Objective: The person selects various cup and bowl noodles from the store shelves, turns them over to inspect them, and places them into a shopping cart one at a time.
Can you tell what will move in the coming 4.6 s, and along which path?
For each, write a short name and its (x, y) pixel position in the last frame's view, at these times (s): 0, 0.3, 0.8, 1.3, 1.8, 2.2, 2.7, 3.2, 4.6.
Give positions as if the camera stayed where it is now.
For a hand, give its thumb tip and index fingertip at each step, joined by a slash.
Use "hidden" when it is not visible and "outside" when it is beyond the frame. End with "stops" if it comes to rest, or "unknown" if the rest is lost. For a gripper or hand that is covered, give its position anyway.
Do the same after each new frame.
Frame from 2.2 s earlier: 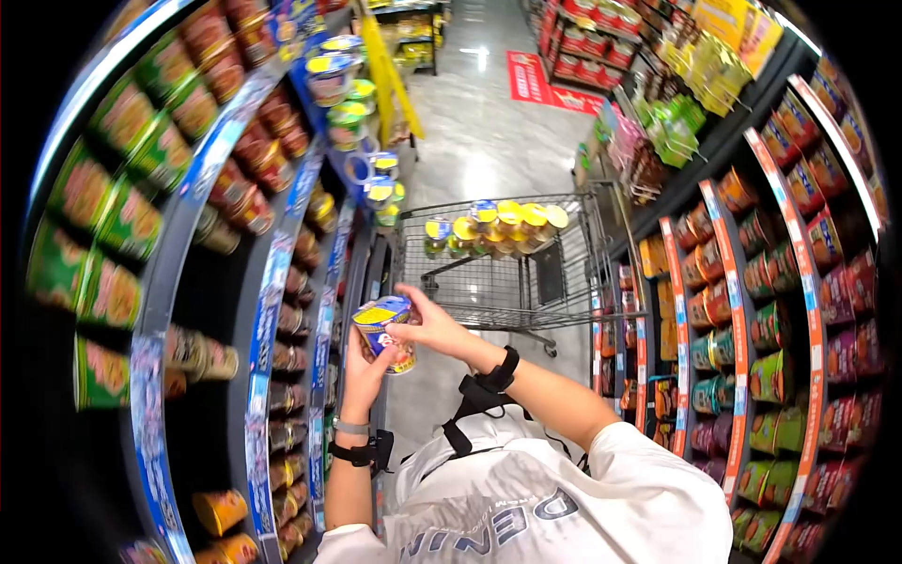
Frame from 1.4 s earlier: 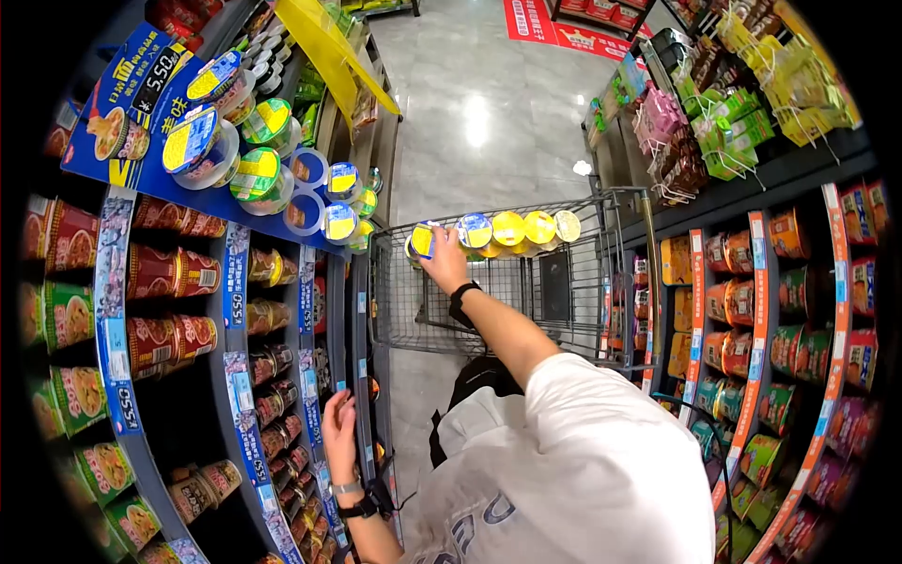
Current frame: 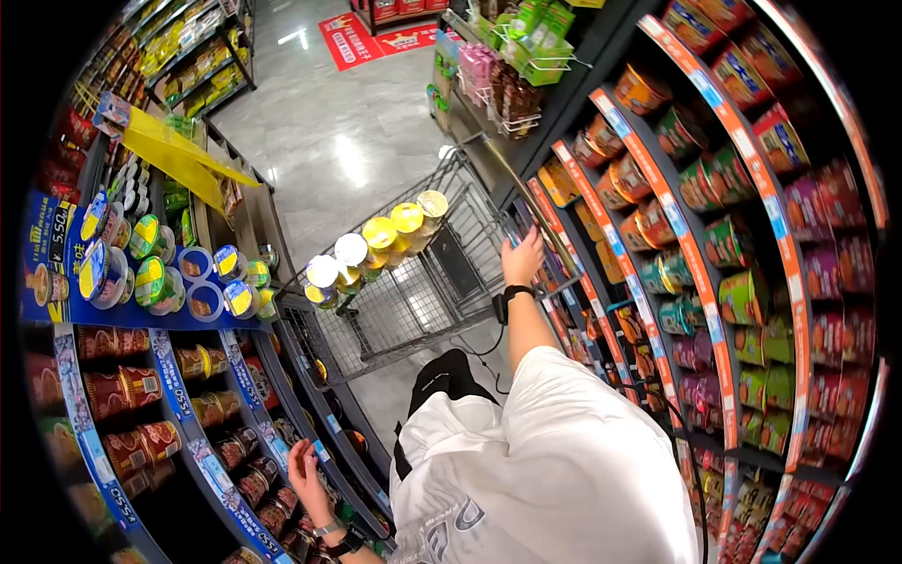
metal wire shopping cart: (409, 275) (405, 288) (395, 338) (392, 379) (413, 398) stops
left hand: (306, 451)/(302, 439) (322, 496)/(316, 482) (366, 560)/(355, 551) outside outside outside outside outside outside
right hand: (505, 237)/(526, 229) (504, 268)/(523, 267) (508, 311)/(521, 309) (500, 343)/(517, 333) (487, 354)/(504, 335) (498, 365)/(514, 342) (428, 518)/(416, 510) outside outside

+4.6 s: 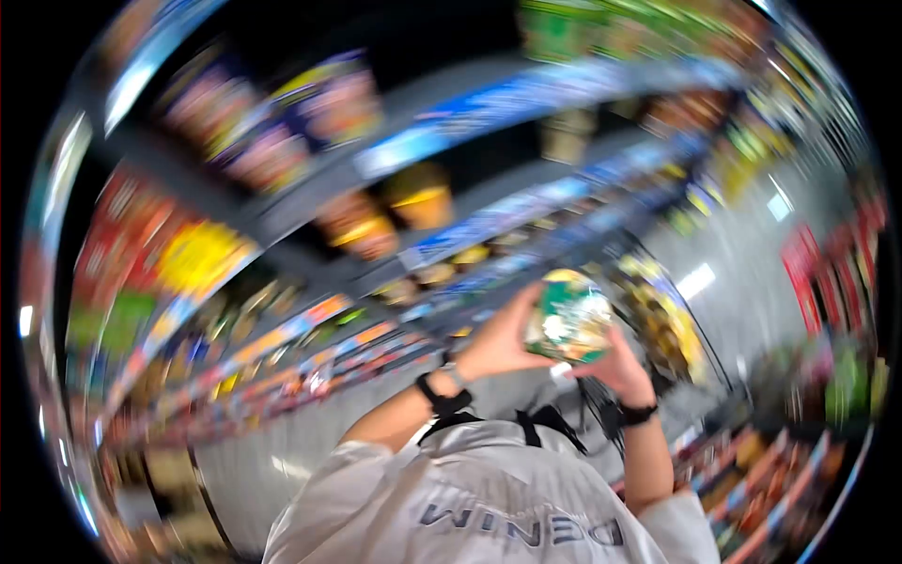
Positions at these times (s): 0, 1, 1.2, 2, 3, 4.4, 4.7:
green-lidded noodle bowl: (569, 319) (633, 365) (633, 366) hidden (640, 362) (640, 362) hidden
green-lidded noodle bowl: hidden hidden hidden hidden (251, 303) (643, 337) (648, 367)
left hand: (555, 362)/(542, 278) (573, 338)/(569, 321) (571, 345)/(565, 328) (411, 339)/(416, 326) (260, 333)/(240, 312) (594, 317)/(581, 290) (568, 319)/(553, 305)
right hand: (610, 319)/(578, 313) (633, 370)/(626, 367) (632, 370)/(627, 369) (609, 315)/(601, 308) (265, 302)/(275, 272) (649, 344)/(630, 340) (642, 374)/(630, 370)

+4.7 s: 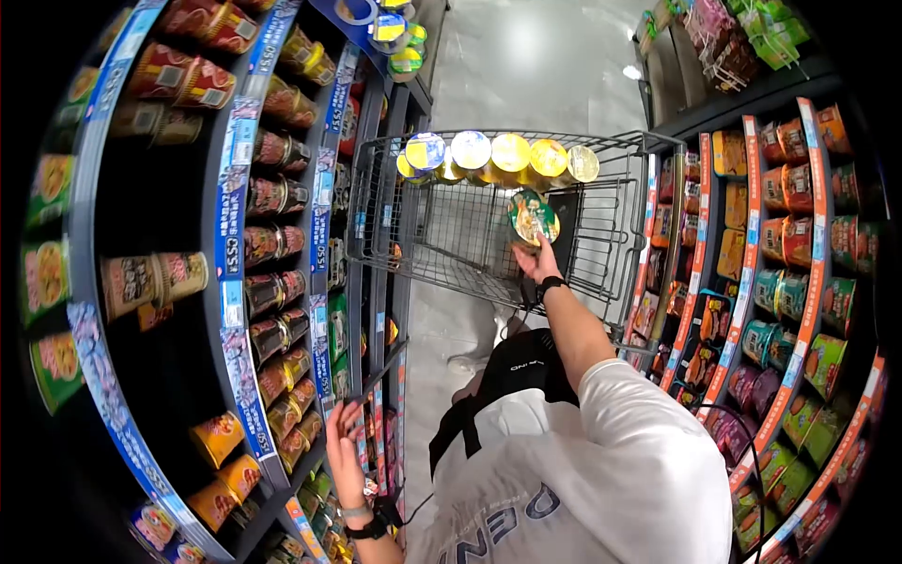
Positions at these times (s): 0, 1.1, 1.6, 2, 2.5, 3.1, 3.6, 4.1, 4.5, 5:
green-lidded noodle bowl: outside outside outside outside (302, 548) (323, 467) (512, 205) (561, 200) (579, 289) (579, 289)
left hand: (346, 429)/(340, 399) (327, 479)/(335, 479) outside (273, 563)/outside outside (321, 515)/(265, 502) (310, 447)/(284, 426) (310, 416)/(290, 392) (306, 424)/(286, 401) (319, 476)/(303, 460)
right hand: (535, 229)/(523, 233) (478, 207)/(478, 210) (349, 318)/(355, 321) (344, 387)/(348, 379) (330, 408)/(331, 394) (291, 521)/(275, 476) (513, 213)/(505, 216) (562, 210)/(554, 212) (555, 227)/(545, 224) (456, 279)/(470, 273)

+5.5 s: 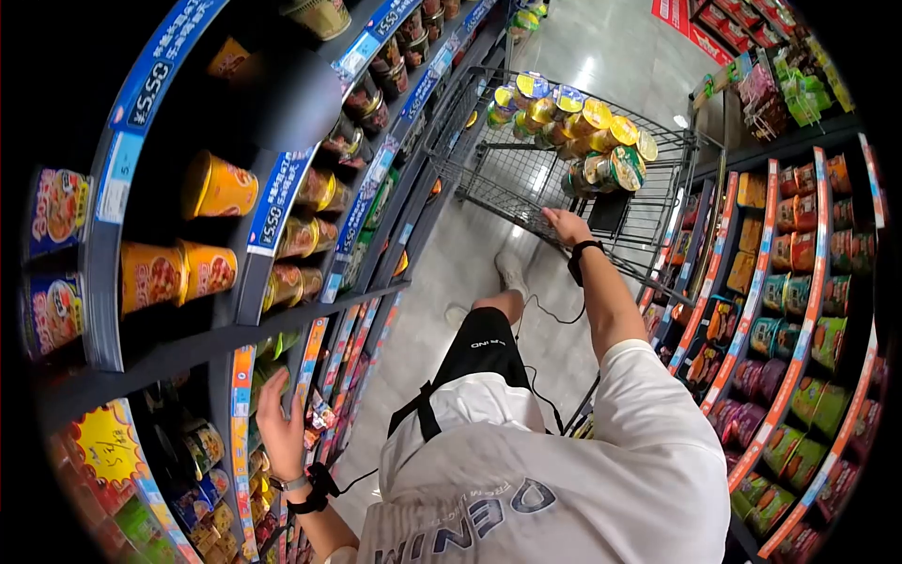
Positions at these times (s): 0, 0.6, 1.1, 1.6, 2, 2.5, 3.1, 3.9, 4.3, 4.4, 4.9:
metal wire shopping cart: (561, 176) (563, 241) (554, 292) (515, 307) (516, 319) (484, 329) (504, 328) stops
blue-lidded noodle bowl: (197, 503) (197, 503) (197, 503) (197, 503) (197, 503) (197, 503) (197, 503) (227, 542) (272, 505) (301, 463) (487, 334)
left hand: (293, 392)/(284, 370) (352, 483)/(342, 468) (353, 542)/(351, 541) (325, 553)/(323, 552) (293, 540)/(295, 537) (262, 532)/(259, 528) (229, 546)/(223, 546) (249, 542)/(214, 531) (294, 517)/(255, 495) (305, 500)/(272, 478) (336, 483)/(327, 462)
right hand: (542, 206)/(546, 213) (530, 289)/(535, 288) (516, 353)/(523, 343) (495, 378)/(507, 360) (499, 386)/(500, 375) (492, 403)/(491, 390) (258, 486)/(244, 469) (234, 552)/(221, 524) (291, 511)/(287, 472) (322, 474)/(322, 443) (490, 337)/(485, 335)

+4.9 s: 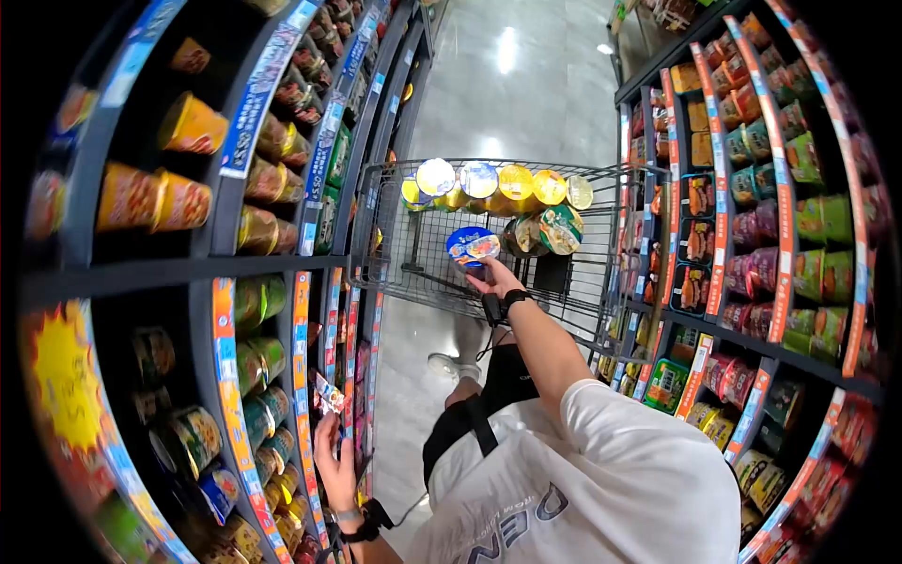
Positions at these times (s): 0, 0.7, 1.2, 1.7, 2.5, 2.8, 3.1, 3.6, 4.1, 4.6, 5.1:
blue-lidded noodle bowl: (474, 250) (485, 237) (485, 225) stops
blue-lidded noodle bowl: (217, 493) (217, 493) (217, 493) (217, 493) (232, 529) (253, 505) (276, 405) (467, 234) (497, 220) stops
left hand: (347, 435)/(333, 412) (390, 406)/(380, 388) (360, 437)/(346, 419) (235, 515)/(221, 531) (258, 528)/(223, 551) (283, 503)/(234, 526) (301, 468)/(224, 456) (316, 400)/(262, 378) (344, 392)/(302, 366) (328, 411)/(294, 390) (257, 515)/(238, 511)
right hand: (477, 252)/(473, 255) (481, 249)/(483, 249) (439, 234)/(434, 239) (310, 337)/(307, 341) (255, 524)/(234, 492) (264, 507)/(243, 464) (306, 394)/(298, 375) (483, 239)/(471, 249) (500, 230)/(496, 231) (465, 232)/(463, 240) (277, 383)/(279, 389)

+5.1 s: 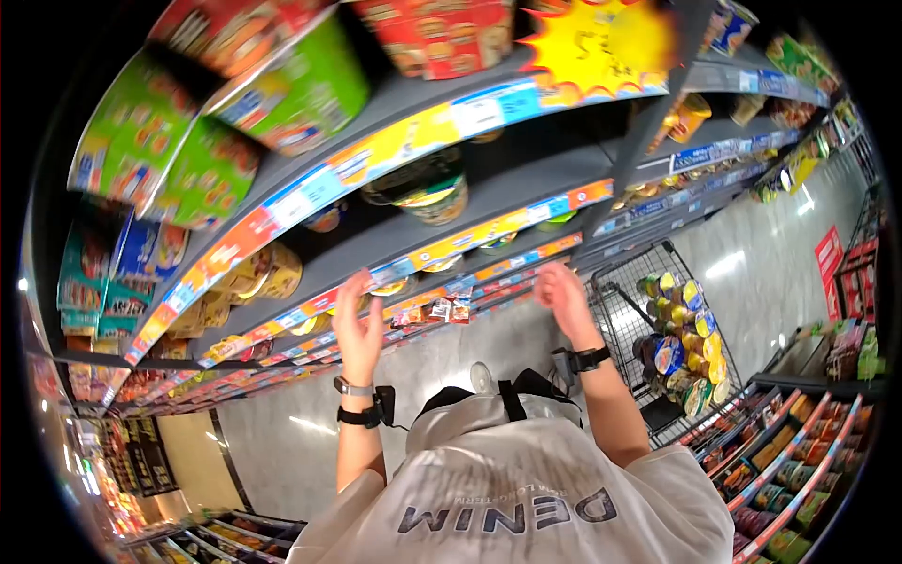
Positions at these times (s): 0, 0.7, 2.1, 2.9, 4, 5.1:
blue-lidded noodle bowl: (324, 217) (319, 226) (684, 370) stops
yellow-lidded tan noodle bowl: (251, 274) (251, 274) (251, 274) (251, 274) (251, 274) (274, 277)
left hand: (379, 296)/(369, 270) (290, 214)/(294, 204) (636, 272)/(633, 257) (640, 289)/(628, 262) (336, 326)/(347, 333) (271, 305)/(231, 274)
right hand: (556, 269)/(542, 271) (313, 201)/(327, 189) (689, 372)/(677, 363) (681, 377)/(679, 381) (625, 318)/(614, 324) (271, 265)/(281, 225)

